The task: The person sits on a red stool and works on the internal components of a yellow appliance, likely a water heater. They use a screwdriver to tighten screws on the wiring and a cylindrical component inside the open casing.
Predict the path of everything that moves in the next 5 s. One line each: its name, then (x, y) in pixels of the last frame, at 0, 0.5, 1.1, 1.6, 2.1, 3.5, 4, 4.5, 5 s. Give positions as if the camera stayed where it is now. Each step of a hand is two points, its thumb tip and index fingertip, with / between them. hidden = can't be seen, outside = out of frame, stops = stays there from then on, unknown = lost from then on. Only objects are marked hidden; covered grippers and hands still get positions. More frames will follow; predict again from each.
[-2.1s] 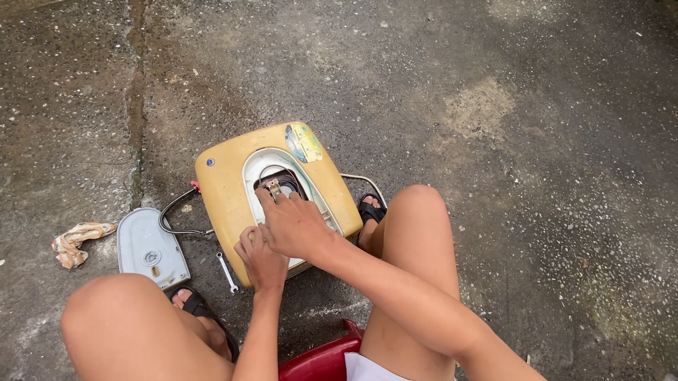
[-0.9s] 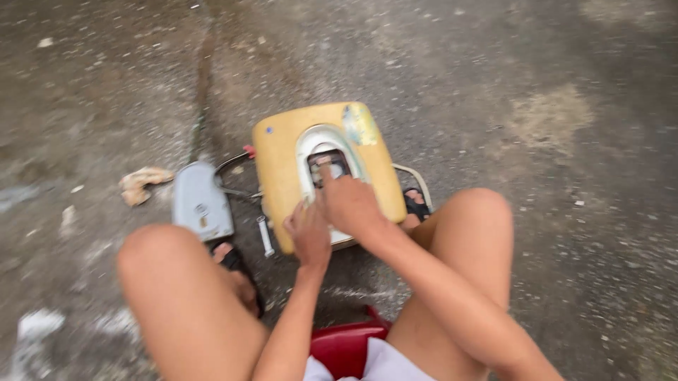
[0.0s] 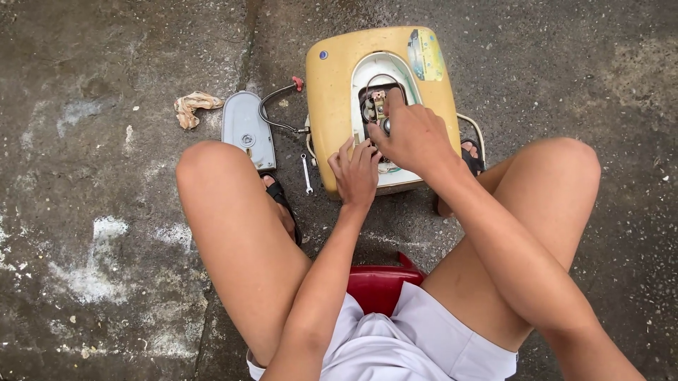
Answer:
left hand: (380, 153)/(374, 151) (383, 151)/(374, 150) (382, 152)/(374, 151) (384, 154)/(375, 147) (389, 152)/(381, 148) (389, 148)/(377, 163) (399, 159)/(388, 161) (399, 159)/(398, 158) (398, 156)/(395, 158)

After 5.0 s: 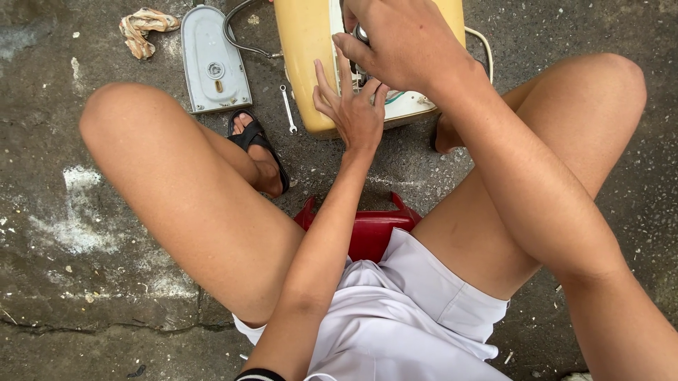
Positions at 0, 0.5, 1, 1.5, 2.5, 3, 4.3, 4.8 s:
screwdriver with a silver-capped handle: (361, 34) (358, 32) (356, 32) (361, 36) (363, 40) (369, 38) (374, 44) (379, 41)
left hand: (387, 82)/(383, 86) (377, 80)/(387, 78) (382, 77)/(387, 76) (383, 82)/(388, 88) (370, 82)/(363, 83) stops
right hand: (342, 37)/(359, 29) (339, 36)/(360, 28) (338, 39)/(357, 28) (340, 38)/(359, 24) (363, 56)/(354, 6) (372, 62)/(361, 24) (377, 65)/(378, 26) (340, 47)/outside

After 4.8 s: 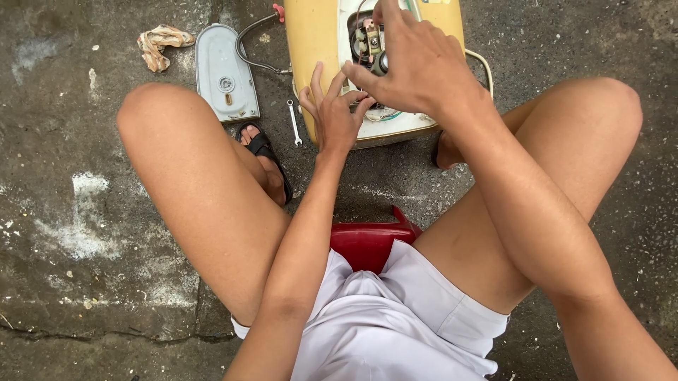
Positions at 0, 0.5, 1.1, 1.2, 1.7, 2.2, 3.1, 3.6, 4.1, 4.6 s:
screwdriver with a silver-capped handle: (382, 62) (384, 62) (371, 48) (375, 42) (384, 48) (389, 52) (396, 55) (391, 42) (391, 65) (384, 64)
right hand: (346, 67)/(380, 25) (376, 70)/(381, 26) (369, 58)/(369, 36) (343, 43)/(378, 41) (370, 52)/(383, 29) (361, 42)/(401, 24) (382, 68)/(400, 46) (358, 29)/(384, 6) (360, 78)/(362, 16) (354, 77)/(351, 11)

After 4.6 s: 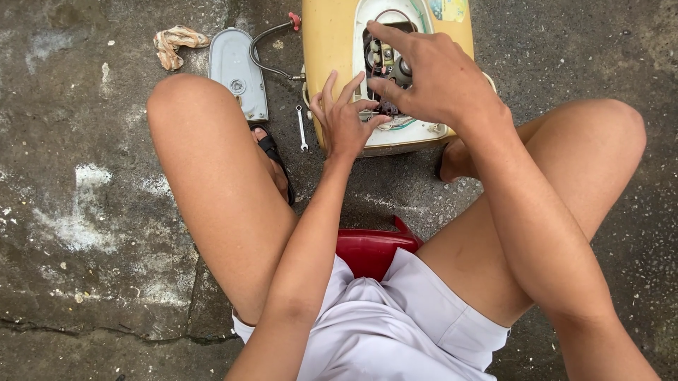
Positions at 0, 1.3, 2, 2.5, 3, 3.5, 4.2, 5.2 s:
screwdriver with a silver-capped handle: (403, 72) hidden (389, 66) hidden hidden hidden hidden (397, 69)
right hand: (374, 83)/(374, 20) (375, 33)/(430, 32) (377, 57)/(394, 50) (388, 60)/(408, 34) (360, 51)/(403, 44) (367, 42)/(412, 8) (362, 46)/outside (392, 72)/(386, 30)

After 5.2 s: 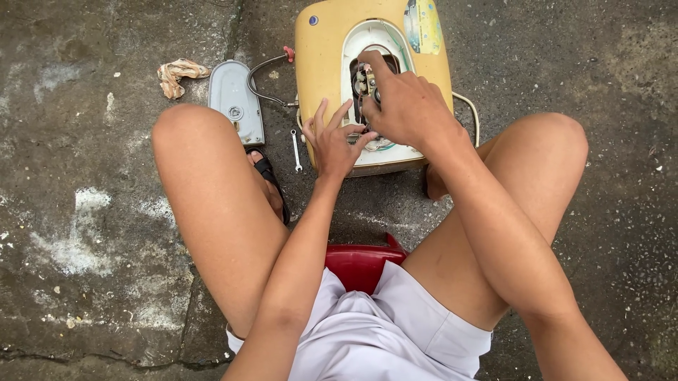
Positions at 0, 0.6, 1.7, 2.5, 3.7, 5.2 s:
right hand: (371, 99)/(365, 63) (372, 101)/(370, 70) (375, 95)/(365, 57) (369, 112)/(364, 94) (360, 102)/(378, 70) (376, 96)/(383, 65)

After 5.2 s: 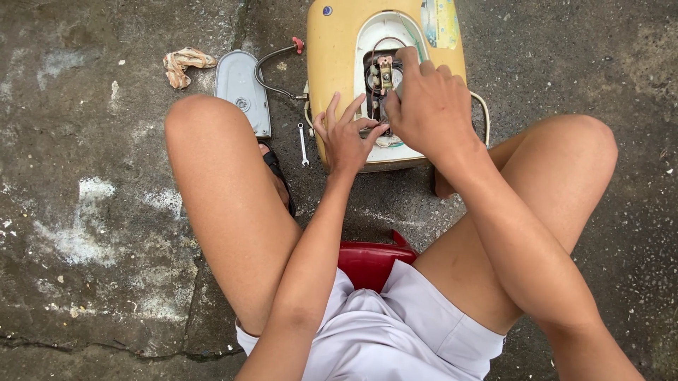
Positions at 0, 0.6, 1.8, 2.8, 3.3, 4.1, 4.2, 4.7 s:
right hand: (395, 92)/(403, 60) (403, 75)/(419, 54) (388, 85)/(407, 58) (378, 96)/(394, 51) (364, 90)/(393, 82) (383, 94)/(388, 61) (398, 107)/(389, 69) (390, 102)/(386, 61)

